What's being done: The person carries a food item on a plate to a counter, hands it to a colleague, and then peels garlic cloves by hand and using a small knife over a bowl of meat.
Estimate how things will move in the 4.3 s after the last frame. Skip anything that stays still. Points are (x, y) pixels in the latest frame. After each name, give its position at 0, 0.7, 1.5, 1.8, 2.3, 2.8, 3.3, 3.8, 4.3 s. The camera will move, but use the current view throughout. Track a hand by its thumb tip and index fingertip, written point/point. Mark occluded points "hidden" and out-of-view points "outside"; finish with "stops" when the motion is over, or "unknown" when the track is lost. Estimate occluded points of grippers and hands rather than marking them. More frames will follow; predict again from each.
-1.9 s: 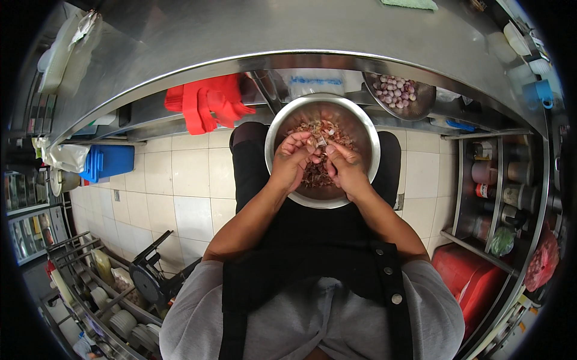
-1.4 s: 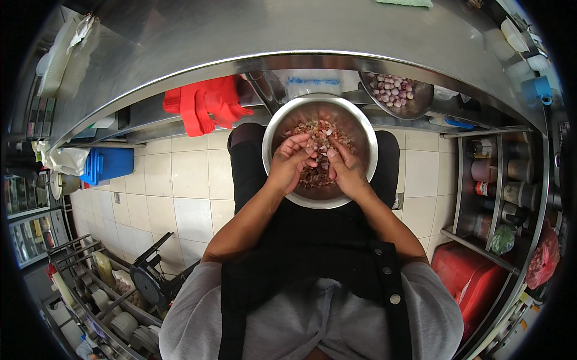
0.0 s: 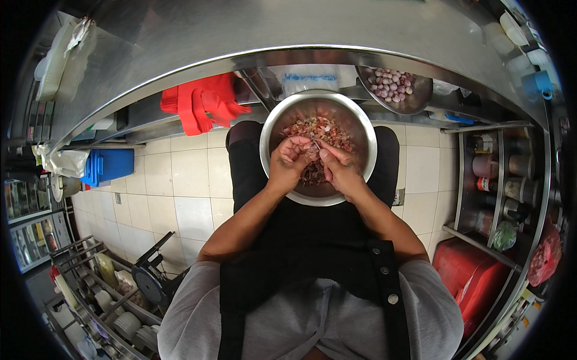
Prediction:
small black-handled knife: (320, 150) (327, 158) (334, 155) (317, 151) (315, 147) (314, 148) (315, 149) (329, 147) (315, 151)
small purple shallot: (311, 152) (309, 143) (304, 139) (305, 147) stops
left hand: (313, 151)/(309, 141) (302, 144)/(308, 133) (300, 144)/(304, 132) (306, 148)/(304, 135) (308, 148)/(302, 138) (303, 144)/(301, 135) (304, 145)/(302, 138) (304, 148)/(301, 135) (302, 150)/(300, 135)
right hand: (322, 152)/(317, 141) (327, 144)/(318, 147) (334, 141)/(330, 135) (319, 158)/(320, 135) (318, 152)/(314, 136) (317, 157)/(314, 137) (320, 156)/(314, 134) (328, 147)/(322, 136) (318, 160)/(314, 139)

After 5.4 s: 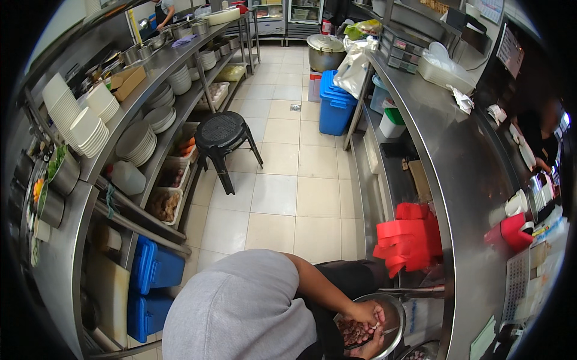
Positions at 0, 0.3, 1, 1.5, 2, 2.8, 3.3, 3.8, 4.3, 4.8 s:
small black-handled knife: (362, 342) (367, 341) (368, 341) hidden hidden hidden (373, 332) (377, 332) (376, 334) (374, 337)
left hand: (375, 326)/(381, 322) (379, 324)/(384, 319) (377, 325)/(382, 322) (370, 329)/(374, 323) (370, 329)/(377, 324) (375, 328)/(378, 325) (375, 329)/(378, 326) (368, 331)/(374, 325) (382, 316)/(391, 312) (385, 318)/(391, 316)
right hand: (377, 326)/(372, 326) (379, 323)/(374, 324) (377, 326)/(375, 325) (376, 325)/(375, 324) (376, 326)/(376, 324) (376, 328)/(377, 325) (376, 325)/(374, 323) (376, 329)/(372, 328) (377, 337)/(379, 333) (372, 337)/(384, 332)

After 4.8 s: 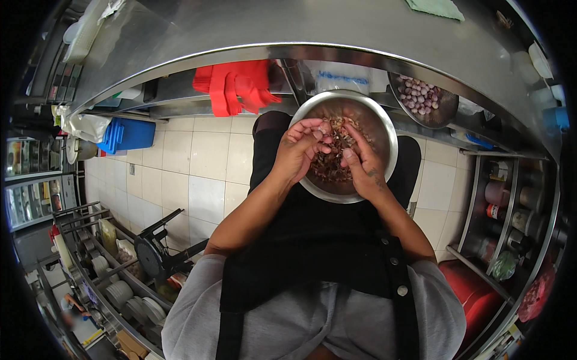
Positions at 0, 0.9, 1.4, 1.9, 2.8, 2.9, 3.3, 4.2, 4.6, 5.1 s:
small black-handled knife: (348, 147) (333, 144) (346, 142) (355, 147) (356, 151) (354, 150) (356, 153) (361, 158) (373, 151) (376, 143)
left hand: (319, 133)/(322, 122) (322, 139)/(325, 129) (322, 140)/(328, 128) (314, 135)/(322, 124) (311, 136)/(322, 123) (310, 134)/(322, 122) (317, 128)/(332, 129) (326, 106)/(330, 107) (341, 134)/(343, 123) (351, 142)/(351, 130)
right hand: (346, 151)/(347, 129) (337, 152)/(333, 131) (349, 142)/(343, 126) (347, 148)/(353, 131) (347, 151)/(358, 129) (348, 156)/(364, 129) (343, 179)/(353, 154) (358, 164)/(365, 161) (369, 158)/(375, 150) (373, 151)/(381, 139)

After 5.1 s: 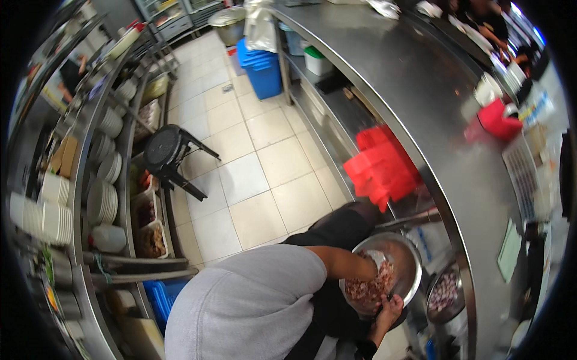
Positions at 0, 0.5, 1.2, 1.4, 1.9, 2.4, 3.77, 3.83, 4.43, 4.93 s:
small black-handled knife: (390, 294) (402, 273) (394, 286) (390, 289) (389, 287) (394, 283) (393, 278) (393, 279) (383, 286) (379, 290)
small pale shallot: hidden hidden hidden hidden (382, 257) (388, 271) (392, 269) (392, 270) (392, 271) (390, 261)
left hand: (375, 277)/(382, 271) (376, 274)/(383, 268) (360, 278)/(368, 274) (356, 278)/(364, 275) (384, 261)/(392, 255) (386, 271)/(392, 270) (392, 266)/(394, 265) (393, 267)/(394, 265) (390, 271)/(396, 264) (390, 258)/(397, 256)
right hand: (385, 296)/(395, 295) (396, 274)/(405, 272) (391, 283)/(401, 282) (388, 286)/(398, 283) (383, 286)/(392, 281) (381, 278)/(396, 276) (389, 285)/(400, 273) (389, 285)/(400, 273) (395, 279)/(392, 271) (391, 284)/(385, 279)

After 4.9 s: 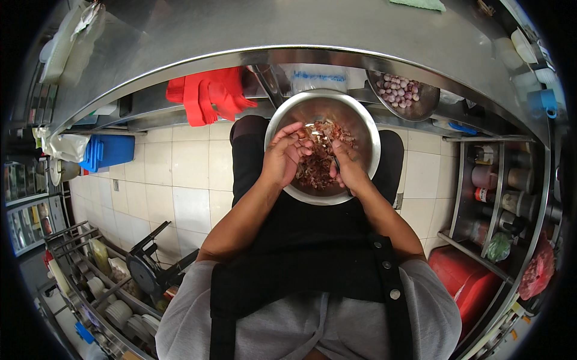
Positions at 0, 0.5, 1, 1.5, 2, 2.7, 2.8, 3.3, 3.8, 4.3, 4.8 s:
small black-handled knife: (335, 159) (322, 142) (318, 144) (318, 139) (327, 160) (337, 166) (334, 160) (337, 164) (334, 145) (321, 144) (330, 145)
small pale shallot: (302, 135) (306, 139) (309, 137) (312, 137) (312, 145) (316, 141) (315, 141) (310, 140) (316, 138) (314, 142) (310, 139)
left hand: (298, 134)/(303, 124) (302, 136)/(303, 127) (309, 138)/(306, 127) (313, 138)/(308, 128) (318, 146)/(314, 139) (315, 143)/(316, 129) (312, 141)/(312, 128) (302, 143)/(307, 131) (313, 142)/(311, 133) (312, 145)/(309, 137) (307, 142)/(310, 130)
right hand: (335, 145)/(329, 143) (320, 147)/(320, 127) (319, 146)/(313, 134) (320, 140)/(310, 144) (326, 145)/(317, 152) (334, 150)/(329, 157) (332, 147)/(325, 155) (336, 145)/(330, 155) (333, 150)/(335, 131) (326, 154)/(322, 137) (331, 150)/(328, 133)

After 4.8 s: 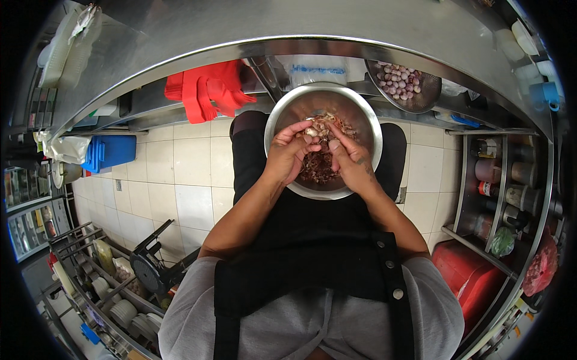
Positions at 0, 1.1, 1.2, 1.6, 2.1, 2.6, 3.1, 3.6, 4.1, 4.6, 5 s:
small black-handled knife: (331, 139) (318, 138) (317, 138) (327, 137) (318, 143) (326, 139) (316, 143) (333, 140) (317, 145) stops
left hand: (308, 137)/(310, 125) (305, 135)/(305, 128) (305, 135)/(304, 128) (305, 136)/(305, 126) (307, 140)/(306, 130) (301, 138)/(306, 128) (305, 140)/(305, 134) stops
right hand: (332, 145)/(329, 127) (323, 148)/(319, 127) (323, 147)/(318, 128) (328, 144)/(322, 128) (324, 151)/(318, 133) (328, 146)/(324, 129) (323, 150)/(316, 133) (333, 142)/(328, 133) (325, 154)/(317, 136) (326, 150)/(319, 142) (322, 153)/(318, 137)

